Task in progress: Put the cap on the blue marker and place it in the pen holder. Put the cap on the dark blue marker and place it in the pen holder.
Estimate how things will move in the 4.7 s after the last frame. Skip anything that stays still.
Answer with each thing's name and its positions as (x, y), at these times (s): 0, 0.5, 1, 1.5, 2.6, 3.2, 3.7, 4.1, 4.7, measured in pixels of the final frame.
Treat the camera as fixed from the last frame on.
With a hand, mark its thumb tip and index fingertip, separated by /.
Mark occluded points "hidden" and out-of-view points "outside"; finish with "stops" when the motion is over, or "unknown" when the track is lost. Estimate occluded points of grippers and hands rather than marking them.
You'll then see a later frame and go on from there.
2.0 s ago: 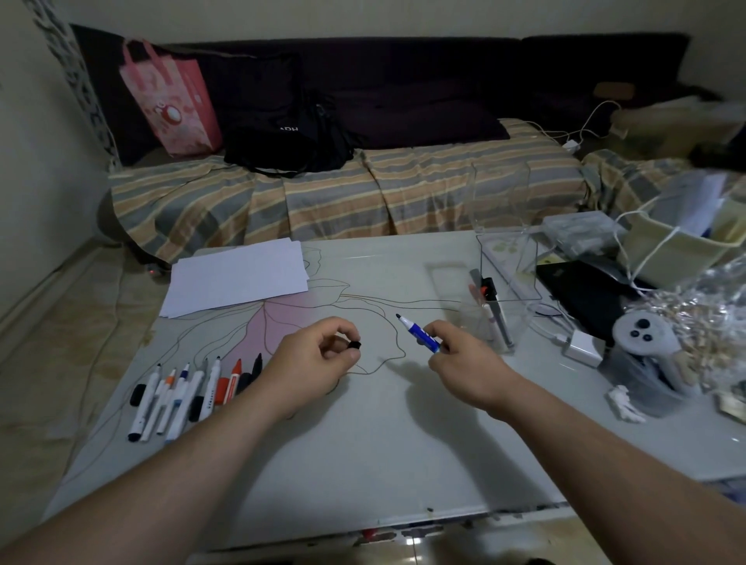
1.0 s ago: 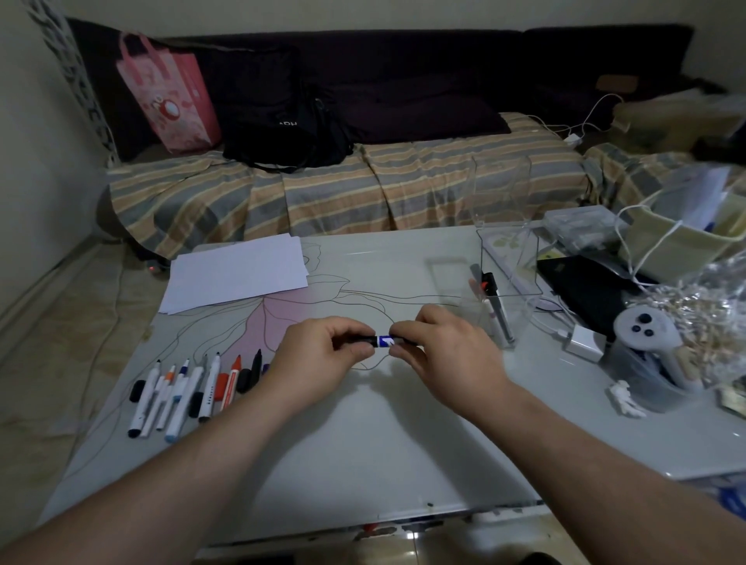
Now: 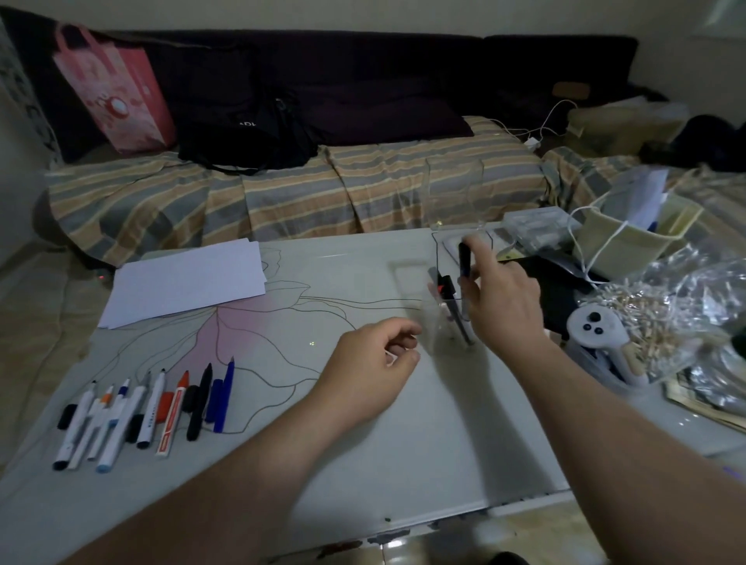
dark blue marker: (224, 396) (224, 396) (224, 396) (237, 381) (287, 353) (369, 382) (358, 371) (348, 365) (340, 361)
dark blue marker cap: (213, 401) (213, 401) (213, 401) hidden (230, 383) (269, 397) (306, 378) (311, 368) (310, 362)
left hand: (411, 351)/(422, 333) (392, 351)/(404, 343) (209, 366)/(216, 358) (226, 394)/(235, 377) (231, 393)/(247, 372) (273, 405)/(274, 395) (311, 391)/(322, 373) (326, 371)/(343, 352) (320, 355)/(316, 366)
right hand: (465, 279)/(467, 244) (458, 302)/(449, 275) (251, 394)/(247, 387) (248, 416)/(253, 406) (313, 374)/(305, 365) (378, 394)/(368, 393) (350, 370)/(343, 366) (346, 366)/(342, 360) (338, 372)/(344, 363)

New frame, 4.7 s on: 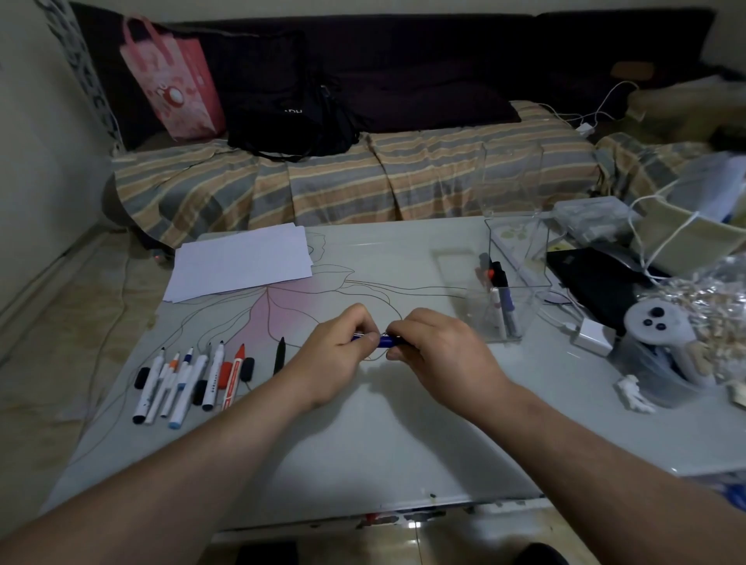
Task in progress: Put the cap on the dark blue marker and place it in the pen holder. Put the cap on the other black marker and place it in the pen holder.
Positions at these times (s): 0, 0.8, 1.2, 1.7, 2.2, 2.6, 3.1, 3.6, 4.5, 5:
dark blue marker: (393, 341) (531, 242) (527, 269) hidden hidden hidden hidden hidden hidden hidden
dark blue marker cap: (367, 339) (546, 218) (531, 250) hidden hidden hidden hidden hidden hidden hidden
all-black marker: (279, 356) (279, 356) (279, 356) (279, 356) (261, 370) (318, 357) (379, 354) (382, 346) (373, 335) (438, 290)
black marker cap: (247, 369) (247, 369) (247, 369) (247, 369) (269, 370) (287, 371) (334, 360) (338, 349) (349, 326) (420, 281)
left hand: (373, 334)/(371, 344) (459, 331)/(464, 311) (442, 344)/(450, 326) (343, 348)/(357, 347) (255, 364)/(255, 360) (290, 384)/(296, 370) (335, 372)/(343, 356) (347, 359)/(345, 346) (363, 331)/(371, 326) (421, 294)/(418, 287)
right hand: (390, 351)/(396, 344) (524, 242)/(527, 230) (528, 264)/(529, 244) (442, 298)/(435, 284) (270, 410)/(269, 379) (358, 368)/(351, 356) (405, 371)/(392, 345) (388, 341)/(383, 333) (372, 332)/(374, 331) (433, 305)/(431, 295)

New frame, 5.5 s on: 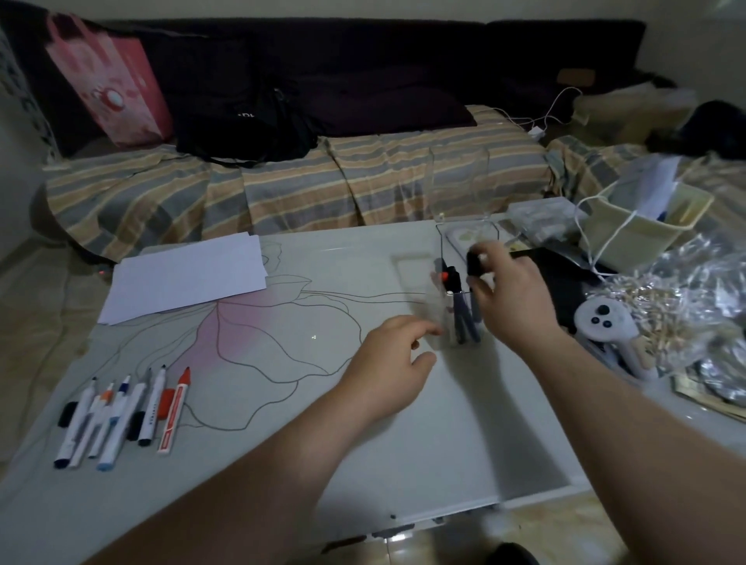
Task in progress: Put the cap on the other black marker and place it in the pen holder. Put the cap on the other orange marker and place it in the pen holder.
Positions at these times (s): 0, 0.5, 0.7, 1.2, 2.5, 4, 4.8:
orange-red and white marker: (175, 410) (175, 410) (175, 410) (161, 408) (326, 377) (492, 236) (475, 290)
orange-red marker cap: (166, 403) (166, 403) (166, 403) (166, 403) (292, 375) (491, 212) (467, 297)
left hand: (429, 353)/(442, 329) (399, 353)/(409, 334) (294, 352)/(309, 342) (156, 396)/(167, 387) (293, 393)/(294, 374) (403, 338)/(401, 302) (395, 356)/(409, 348)
right hand: (474, 275)/(473, 257) (440, 303)/(428, 275) (340, 349)/(322, 329) (167, 452)/(157, 425) (324, 379)/(340, 389) (486, 226)/(488, 207) (480, 289)/(462, 267)

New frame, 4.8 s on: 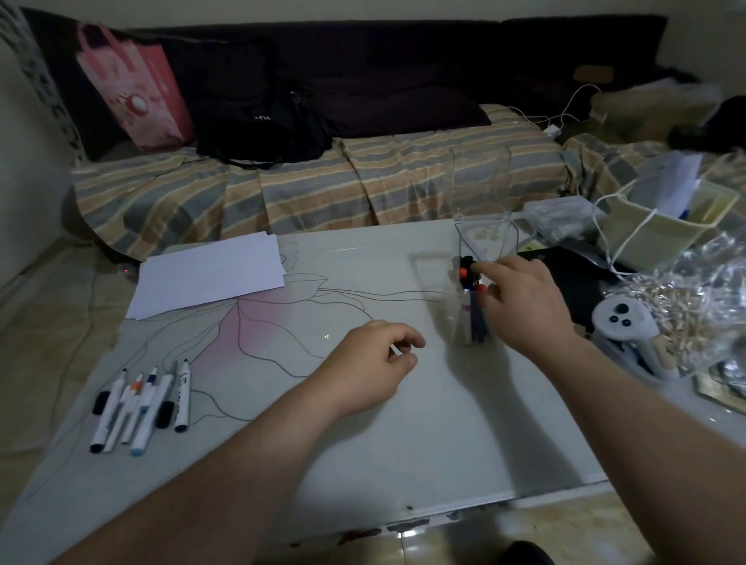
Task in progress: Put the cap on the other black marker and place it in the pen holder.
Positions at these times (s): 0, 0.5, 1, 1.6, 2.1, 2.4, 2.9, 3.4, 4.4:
orange-red and white marker: (491, 287) (482, 314) (482, 314) (482, 314) (482, 314) (482, 314) (482, 314) (482, 314) hidden
white marker with black tip: (183, 396) (183, 396) (175, 388) (237, 371) (332, 355) (328, 366) (326, 360) (356, 350) hidden
black marker cap: (164, 415) (164, 415) (189, 412) (219, 408) (242, 389) (268, 374) (305, 363) (332, 349) (481, 276)
left hand: (412, 351)/(425, 344) (184, 361)/(201, 353) (168, 425)/(172, 408) (221, 416)/(226, 403) (239, 406)/(246, 389) (270, 391)/(278, 373) (312, 368)/(320, 362) (353, 347)/(344, 345) (434, 353)/(449, 347)
right hand: (496, 286)/(477, 265) (262, 376)/(249, 364) (169, 429)/(172, 392) (235, 406)/(243, 390) (347, 384)/(333, 362) (325, 364)/(345, 364) (322, 364)/(339, 360) (349, 348)/(354, 343) (489, 280)/(480, 266)

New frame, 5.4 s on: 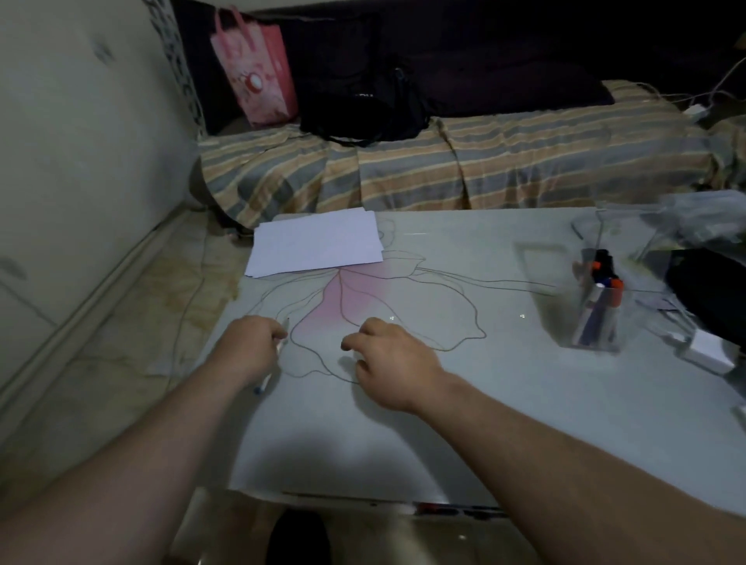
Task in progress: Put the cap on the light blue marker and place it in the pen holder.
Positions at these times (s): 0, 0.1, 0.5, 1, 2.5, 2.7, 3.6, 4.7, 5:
white marker with light blue end: (268, 373) (267, 370) (299, 382) (325, 405) (404, 329) (421, 337) (449, 325) (638, 259) (633, 271)
white cap with light blue end: hidden hidden (298, 355) hidden (342, 352) (360, 339) (424, 323) (636, 242) (632, 253)
left hand: (266, 344)/(284, 333) (269, 354)/(288, 342) (259, 339)/(279, 330) (314, 358)/(340, 344) (348, 357)/(347, 352) (358, 351)/(366, 338) (438, 331)/(439, 319) (571, 338)/(583, 318) (543, 334)/(555, 319)
right hand: (361, 358)/(343, 342) (350, 361)/(333, 346) (333, 372)/(320, 354) (335, 385)/(341, 373) (423, 362)/(409, 353) (438, 346)/(424, 326) (441, 329)/(460, 332) (633, 269)/(634, 243) (638, 274)/(633, 272)

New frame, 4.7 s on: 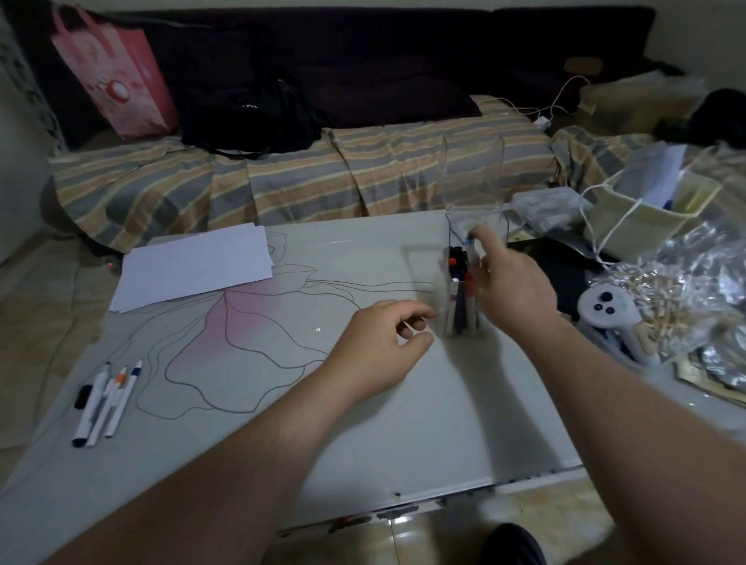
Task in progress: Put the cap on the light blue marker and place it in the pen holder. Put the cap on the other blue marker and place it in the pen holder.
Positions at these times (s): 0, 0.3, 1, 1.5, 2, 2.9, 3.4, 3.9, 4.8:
white marker with light blue end: (476, 254) (474, 265) (470, 288) (470, 288) (470, 288) (470, 288) (470, 288) (470, 288) hidden
white cap with light blue end: (472, 239) (471, 249) (469, 271) (469, 271) (469, 271) (469, 271) (469, 271) (469, 271) hidden
slim white marker with blue band: (124, 398) (124, 398) (139, 378) (150, 364) (225, 408) (274, 346) (277, 342) (292, 331) (495, 252)
small translucent marker cap: hidden hidden hidden hidden hidden (216, 361) (250, 345) (279, 332) (501, 216)
left hand: (426, 333)/(436, 312) (404, 332)/(414, 316) (125, 405)/(152, 376) (152, 398)/(179, 372) (166, 387)/(202, 356) (217, 369)/(215, 368) (250, 352)/(246, 349) (273, 332)/(281, 326) (429, 335)/(442, 318)
right hand: (476, 262)/(474, 239) (480, 266)/(480, 264) (214, 390)/(203, 386) (232, 392)/(220, 390) (218, 424)/(226, 406) (295, 355)/(278, 346) (273, 335)/(284, 339) (295, 334)/(303, 333) (494, 243)/(509, 209)

